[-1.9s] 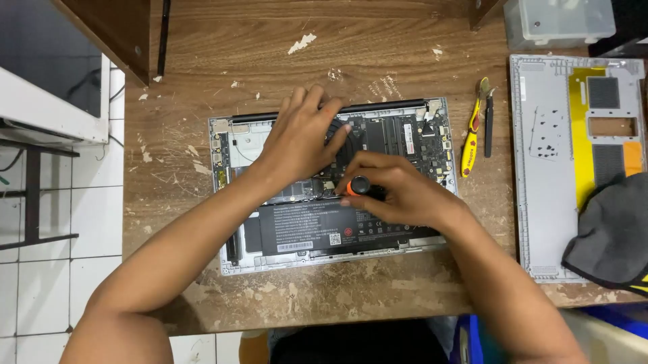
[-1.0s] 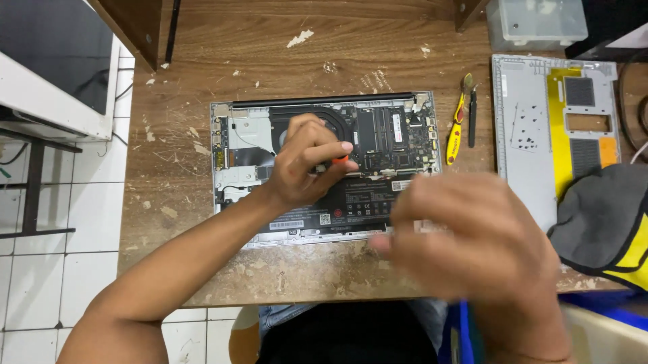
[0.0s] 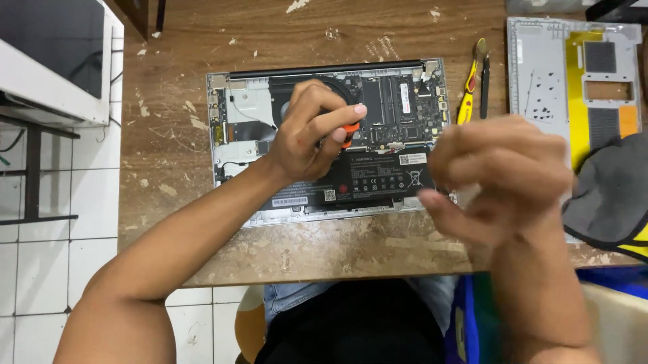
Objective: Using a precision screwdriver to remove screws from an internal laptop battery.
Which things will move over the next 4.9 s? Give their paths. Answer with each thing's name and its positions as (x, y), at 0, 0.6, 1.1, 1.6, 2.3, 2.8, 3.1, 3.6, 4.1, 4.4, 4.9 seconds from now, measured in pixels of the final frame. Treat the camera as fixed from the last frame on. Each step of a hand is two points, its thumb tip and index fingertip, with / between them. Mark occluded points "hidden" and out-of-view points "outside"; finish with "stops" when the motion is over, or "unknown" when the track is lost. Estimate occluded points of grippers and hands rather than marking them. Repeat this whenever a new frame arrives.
orange and black precision screwdriver: (350, 129) (364, 125) (360, 125) (359, 123) (359, 118) (357, 117) (355, 116) (360, 122) stops
left hand: (341, 134)/(362, 111) (348, 147)/(380, 107) (349, 151)/(379, 107) (353, 152)/(377, 103) (353, 148)/(376, 97) (354, 144)/(376, 95) (355, 145)/(374, 95) (356, 151)/(378, 101) (356, 151)/(380, 103) (348, 149)/(378, 103) (345, 150)/(377, 104)
right hand: (425, 197)/(450, 199) (361, 133)/(358, 127) (357, 136)/(353, 129) (354, 134)/(348, 132) (351, 135)/(357, 119) (355, 137)/(358, 117) (361, 131)/(359, 124) (362, 135)/(354, 125) (363, 137)/(357, 124) (358, 134)/(350, 121) (358, 138)/(348, 125)

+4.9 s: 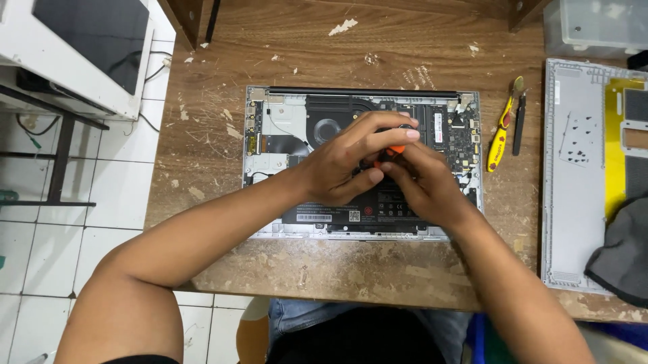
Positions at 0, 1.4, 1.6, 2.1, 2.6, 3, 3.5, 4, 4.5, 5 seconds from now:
orange and black precision screwdriver: (396, 150) (386, 166) (390, 161) (382, 166) (390, 165) (393, 165) (392, 162) (388, 160) (392, 155) (395, 159)
left hand: (380, 177)/(416, 135) (397, 170)/(402, 154) (389, 171)/(412, 152) (396, 174)/(396, 154) (385, 184)/(408, 154) (388, 181)/(413, 154) (386, 177)/(409, 150) (380, 171)/(406, 146) (386, 166)/(411, 138) (387, 169)/(414, 143)
right hand: (387, 163)/(379, 150) (376, 171)/(377, 162) (383, 169)/(378, 152) (378, 173)/(376, 168) (379, 173)/(376, 155) (375, 173)/(377, 159) (384, 175)/(388, 162) (379, 174)/(376, 164) (377, 164)/(380, 158) (376, 166)/(390, 161)

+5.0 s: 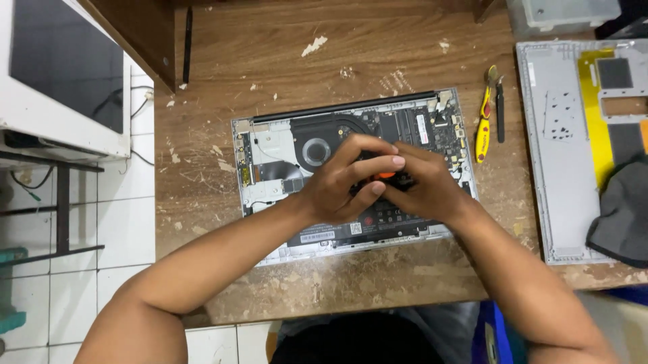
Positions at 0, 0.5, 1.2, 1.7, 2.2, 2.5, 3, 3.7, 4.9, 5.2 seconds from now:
left hand: (379, 188)/(400, 160) (382, 183)/(401, 154) (381, 176)/(401, 145) (388, 181)/(409, 152) (388, 187)/(410, 158) (388, 188)/(410, 161) (389, 190)/(411, 163) (384, 190)/(407, 165) (387, 186)/(407, 158) (388, 184)/(410, 158)
right hand: (369, 180)/(382, 173) (374, 178)/(385, 172) (376, 176)/(379, 169) (377, 174)/(383, 166) (371, 180)/(381, 174) (373, 179)/(383, 175) (375, 180)/(383, 172) (383, 179)/(390, 174) (377, 179)/(384, 165) (376, 177)/(383, 167)

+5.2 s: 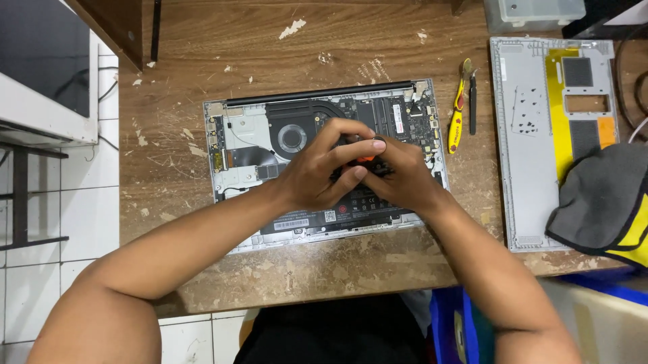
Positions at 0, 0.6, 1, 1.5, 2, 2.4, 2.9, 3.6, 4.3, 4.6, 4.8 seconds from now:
orange and black precision screwdriver: (367, 158) (368, 154) (368, 164) (359, 155) (361, 161) (361, 153) (358, 138) (360, 145) (358, 136) (358, 139) (358, 148)
left hand: (360, 170)/(381, 144) (363, 167)/(385, 140) (357, 175)/(380, 152) (346, 162)/(373, 140) (349, 168)/(377, 146) (348, 168)/(375, 140) (351, 149)/(372, 123) (350, 155)/(375, 132) (350, 146)/(373, 119) (344, 142)/(371, 124) (359, 151)/(368, 136)
right hand: (349, 163)/(356, 154) (357, 164)/(365, 155) (346, 170)/(360, 161) (351, 163)/(351, 155) (347, 164)/(352, 150) (348, 156)/(354, 153) (346, 140)/(347, 134) (349, 146)/(356, 127) (351, 154)/(343, 138) (356, 152)/(344, 141) (348, 157)/(350, 145)

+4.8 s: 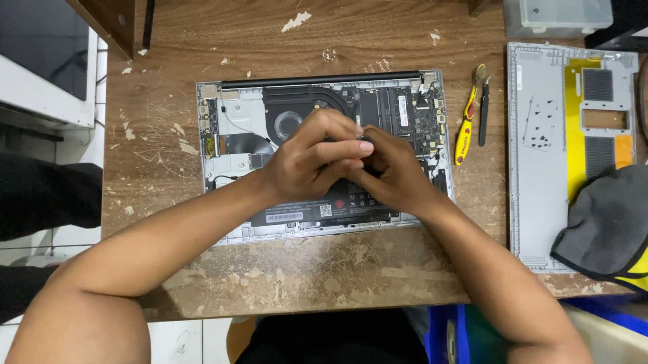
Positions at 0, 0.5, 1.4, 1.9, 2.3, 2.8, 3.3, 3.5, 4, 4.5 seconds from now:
orange and black precision screwdriver: (357, 158) (350, 157) (350, 152) (354, 154) (359, 156) (362, 154) (361, 152) (358, 149) (359, 144) (361, 143)
left hand: (358, 164)/(369, 148) (356, 162)/(359, 146) (336, 153)/(364, 141) (335, 165)/(369, 145) (339, 166)/(379, 145) (344, 167)/(380, 142) (346, 169)/(380, 140) (345, 168)/(378, 136) (344, 165)/(374, 130) (348, 165)/(374, 128)
right hand: (347, 165)/(349, 152) (347, 163)/(346, 151) (352, 160)/(334, 141) (345, 164)/(341, 156) (347, 161)/(353, 144) (350, 160)/(357, 133) (347, 158)/(351, 133) (351, 160)/(346, 144) (357, 158)/(354, 137) (357, 154)/(355, 137)

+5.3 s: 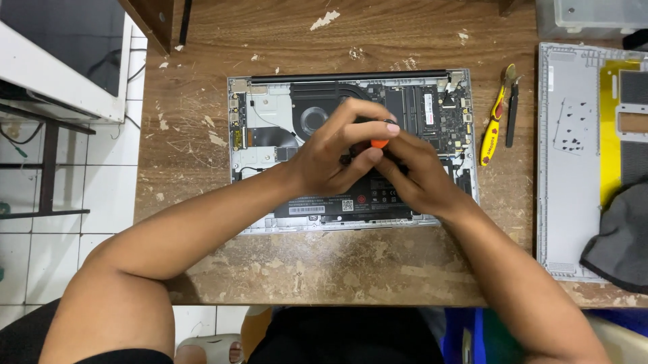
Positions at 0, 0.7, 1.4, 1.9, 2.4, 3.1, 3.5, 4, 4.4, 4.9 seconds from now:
left hand: (383, 154)/(398, 127) (389, 152)/(398, 128) (391, 165)/(396, 136) (390, 161)/(396, 138) (389, 159)/(398, 138) (390, 162)/(397, 137) (390, 163)/(396, 140) (389, 159)/(396, 136) (379, 155)/(398, 131) (377, 155)/(402, 133)
right hand: (374, 152)/(359, 143) (373, 160)/(372, 146) (372, 158)/(375, 150) (372, 156)/(374, 153) (371, 158)/(375, 152) (374, 156)/(379, 153) (372, 160)/(375, 154) (369, 159)/(375, 149) (366, 161)/(362, 145) (370, 164)/(366, 148)

